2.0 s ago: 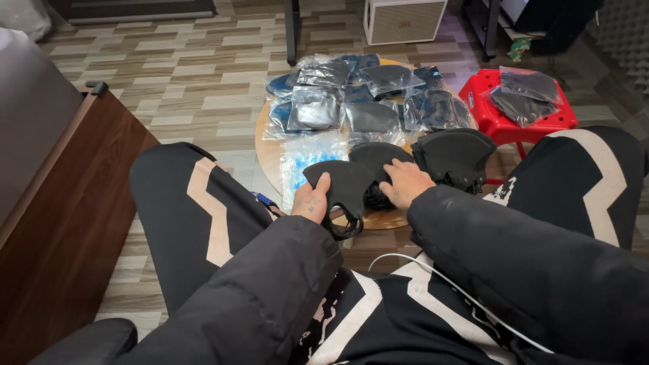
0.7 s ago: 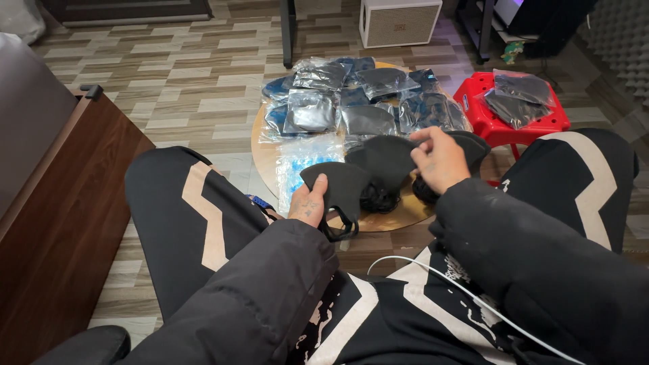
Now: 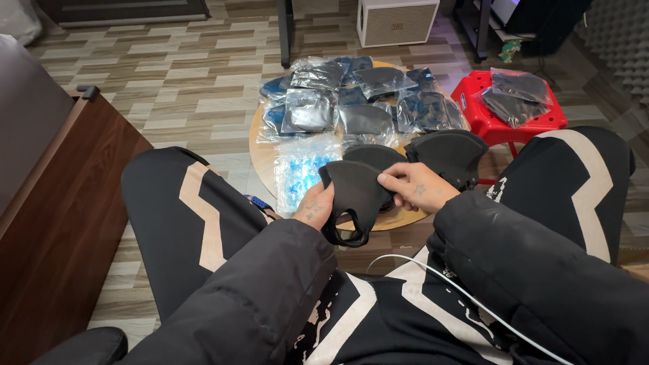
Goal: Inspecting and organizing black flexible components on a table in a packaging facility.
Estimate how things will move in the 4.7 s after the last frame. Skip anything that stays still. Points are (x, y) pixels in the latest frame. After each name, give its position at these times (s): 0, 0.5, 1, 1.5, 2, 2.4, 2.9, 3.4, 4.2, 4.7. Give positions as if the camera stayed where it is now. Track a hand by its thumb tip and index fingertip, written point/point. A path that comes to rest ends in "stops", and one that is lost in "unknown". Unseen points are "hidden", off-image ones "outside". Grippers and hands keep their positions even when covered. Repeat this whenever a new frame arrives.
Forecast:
stack of black face masks: (347, 193) (359, 200) (363, 196) (361, 198) (338, 186) (338, 186) (338, 188) (338, 187) (339, 187) (358, 196)
black face mask: (373, 154) (373, 154) (373, 154) (373, 154) (373, 154) (373, 163) (373, 164) (377, 171) (360, 194) (366, 197)
left hand: (347, 167)/(343, 176) (348, 168)/(350, 180) (331, 161)/(350, 159) (360, 177)/(357, 186) (326, 174)/(319, 179) (327, 176)/(315, 180) (325, 176)/(314, 180) (332, 174)/(319, 178) (343, 171)/(331, 167) (355, 163)/(346, 169)
right hand: (381, 179)/(381, 180) (376, 172)/(374, 186) (374, 173)/(369, 190) (365, 165)/(365, 181) (378, 182)/(382, 164) (378, 195)/(383, 180) (381, 191)/(383, 182) (399, 168)/(399, 156) (384, 175)/(386, 170) (383, 174)/(387, 167)

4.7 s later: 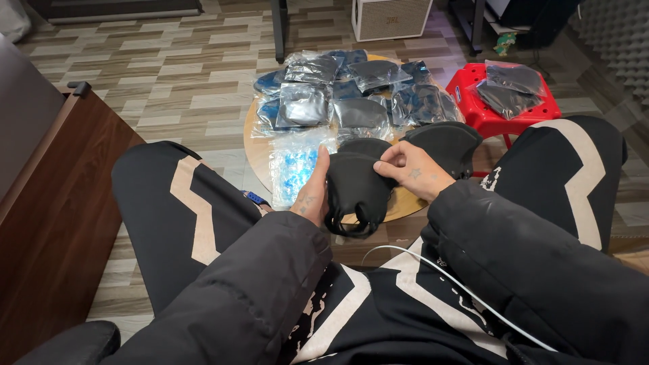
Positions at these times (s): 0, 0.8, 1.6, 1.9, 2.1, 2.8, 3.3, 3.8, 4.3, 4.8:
stack of black face masks: (353, 190) (359, 183) (330, 179) stops
black face mask: (362, 146) (362, 146) (362, 146) (362, 146) (362, 146) (365, 162) (375, 164) (372, 174) (369, 176) (373, 179)
left hand: (349, 156)/(341, 163) (323, 150)/(338, 146) (319, 167)/(308, 172) (319, 168)/(306, 172) (325, 165)/(309, 170) (324, 166)/(310, 169) (320, 168)/(306, 171) (318, 169)/(304, 172) (322, 168)/(307, 171) (323, 170)/(307, 174)
right hand: (378, 167)/(383, 161) (372, 157)/(368, 177) (375, 187)/(376, 169) (375, 185)/(379, 170) (376, 186)/(379, 166) (384, 177)/(391, 171) (405, 149)/(406, 140) (397, 164)/(402, 154) (393, 160)/(397, 152) (397, 169)/(399, 145)

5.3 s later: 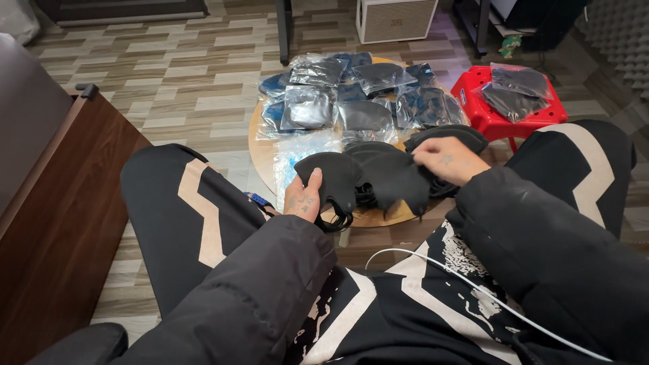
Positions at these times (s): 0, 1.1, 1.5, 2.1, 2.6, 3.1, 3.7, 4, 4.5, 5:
stack of black face masks: (331, 179) (357, 192) (361, 187) (355, 189) (337, 182) (338, 184) (338, 184) (337, 183) (332, 179) (342, 188)
black face mask: (396, 180) (362, 190) (362, 186) (356, 187) hidden hidden hidden hidden hidden hidden
black face mask: (369, 150) (369, 150) (369, 150) (369, 150) (369, 150) (369, 150) (373, 164) (373, 174) (397, 151) (356, 193)
left hand: (316, 170)/(304, 172) (346, 159)/(341, 170) (325, 151)/(343, 146) (349, 174)/(342, 178) (333, 166)/(316, 171) (328, 171)/(313, 175) (334, 169)/(315, 174) (322, 173)/(306, 177) (314, 168)/(304, 171) (341, 165)/(328, 165)
right hand: (416, 157)/(412, 157) (372, 168)/(372, 177) (373, 160)/(369, 179) (366, 160)/(367, 175) (377, 188)/(381, 171) (381, 187)/(383, 176) (386, 183)/(391, 175) (394, 175)/(395, 171) (428, 140)/(427, 134) (381, 169)/(383, 163)

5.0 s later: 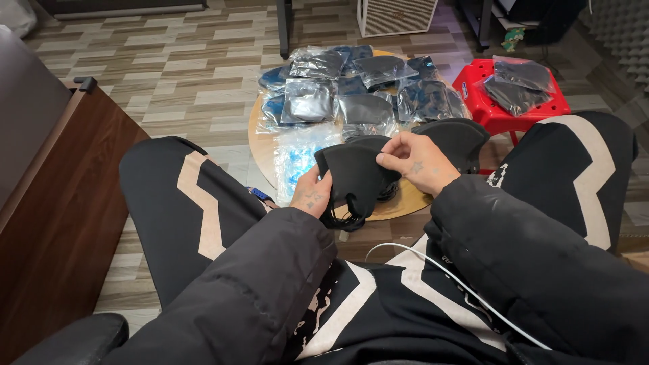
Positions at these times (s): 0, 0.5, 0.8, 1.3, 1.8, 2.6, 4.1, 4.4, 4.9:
stack of black face masks: (343, 180) (356, 182) (361, 174) (363, 181) (371, 173) (395, 155) (391, 160) stops
black face mask: (356, 177) (364, 175) (363, 166) (364, 172) hidden hidden hidden hidden hidden
left hand: (342, 157)/(329, 157) (347, 151)/(339, 158) (322, 145)/(337, 150) (324, 146)/(345, 143) (350, 167)/(347, 166) (332, 179)/(310, 174) (285, 169)/(285, 168) (294, 172)/(291, 163) (309, 166)/(302, 171)
right hand: (382, 161)/(384, 155) (380, 161)/(386, 153) (380, 152)/(377, 168) (376, 153)/(372, 171) (378, 139)/(378, 149) (399, 147)/(404, 148) (401, 153)/(404, 154) stops

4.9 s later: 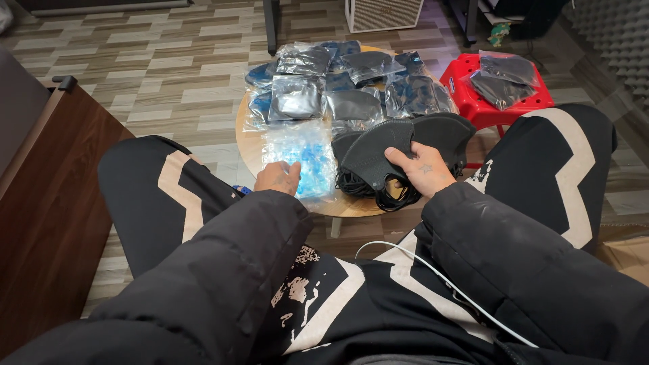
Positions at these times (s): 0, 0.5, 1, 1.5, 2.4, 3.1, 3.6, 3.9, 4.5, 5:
stack of black face masks: (377, 156) (375, 155) (377, 106) (388, 117) (373, 154) (356, 180) (365, 155) (361, 152) (358, 152) (353, 154)
clear plastic bag: (299, 159) (298, 157) (338, 141) (342, 156) (354, 165) (352, 174) (364, 154) (360, 149) stops
left hand: (297, 164)/(290, 170) (287, 145)/(283, 147) (330, 143)/(322, 132) (331, 148)/(327, 141) (357, 157)/(346, 145) (361, 160)/(356, 139) (328, 137)/(315, 120) (337, 147)/(330, 138) (339, 142)/(336, 137) (350, 144)/(344, 141)
right hand: (387, 149)/(390, 150) (376, 147)/(381, 142) (378, 104)/(380, 96) (390, 112)/(390, 103) (371, 158)/(366, 150) (368, 168)/(362, 164) (388, 152)/(381, 148) (378, 149)/(375, 143) (368, 149)/(369, 146) (358, 154)/(361, 157)

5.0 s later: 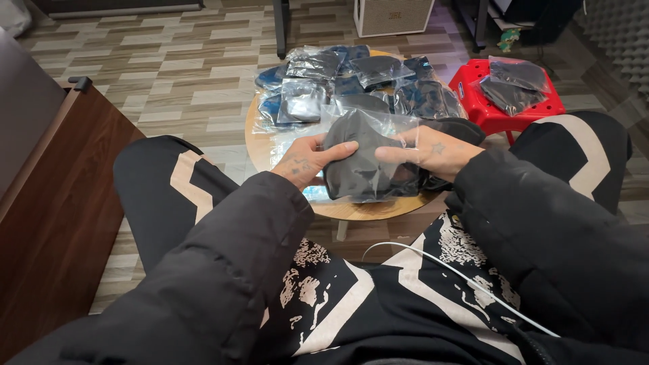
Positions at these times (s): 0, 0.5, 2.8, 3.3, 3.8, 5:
stack of black face masks: (363, 156) (348, 135) hidden hidden hidden hidden
clear plastic bag: (369, 154) (352, 128) hidden hidden hidden hidden
left hand: (361, 146)/(354, 143) (336, 123)/(328, 124) (334, 155)/(336, 155) (334, 157)/(335, 158) (335, 159)/(335, 161) (333, 184)/(333, 184)
right hand: (369, 156)/(371, 159) (406, 119)/(399, 127) unknown

